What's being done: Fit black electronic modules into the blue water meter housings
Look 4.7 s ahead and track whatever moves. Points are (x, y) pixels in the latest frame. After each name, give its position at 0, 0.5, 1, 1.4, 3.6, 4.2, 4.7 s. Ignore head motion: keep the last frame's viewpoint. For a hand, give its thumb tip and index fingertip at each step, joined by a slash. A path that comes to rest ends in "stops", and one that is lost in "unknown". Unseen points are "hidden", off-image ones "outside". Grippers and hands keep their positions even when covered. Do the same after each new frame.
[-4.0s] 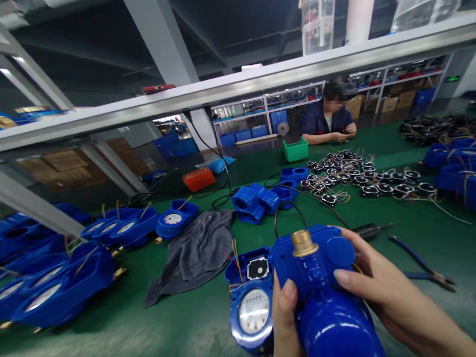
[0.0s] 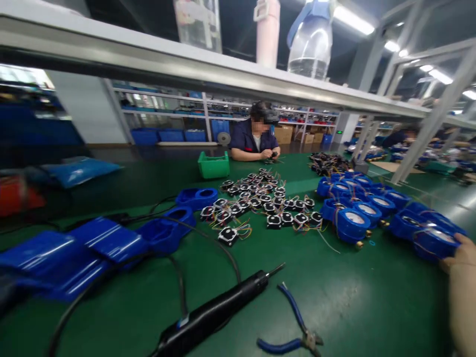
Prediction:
black electric screwdriver: (216, 312) (216, 312) (216, 312) outside hidden hidden hidden

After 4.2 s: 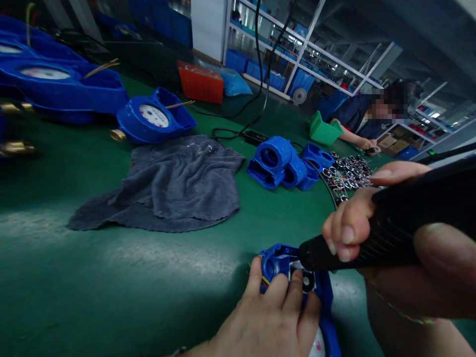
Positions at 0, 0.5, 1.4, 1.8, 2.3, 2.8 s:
black electric screwdriver: (398, 218) (390, 220) (391, 241) (384, 241) (375, 242) (395, 219)
left hand: (320, 347)/(316, 297) (323, 345)/(315, 296) (317, 335)/(315, 300) unknown

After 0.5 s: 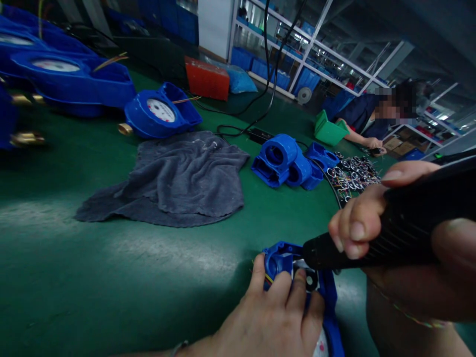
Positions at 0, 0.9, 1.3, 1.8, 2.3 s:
black electric screwdriver: (402, 220) (401, 235) (391, 228) (380, 221) (411, 213)
left hand: (328, 345)/(320, 295) (322, 334)/(320, 299) unknown

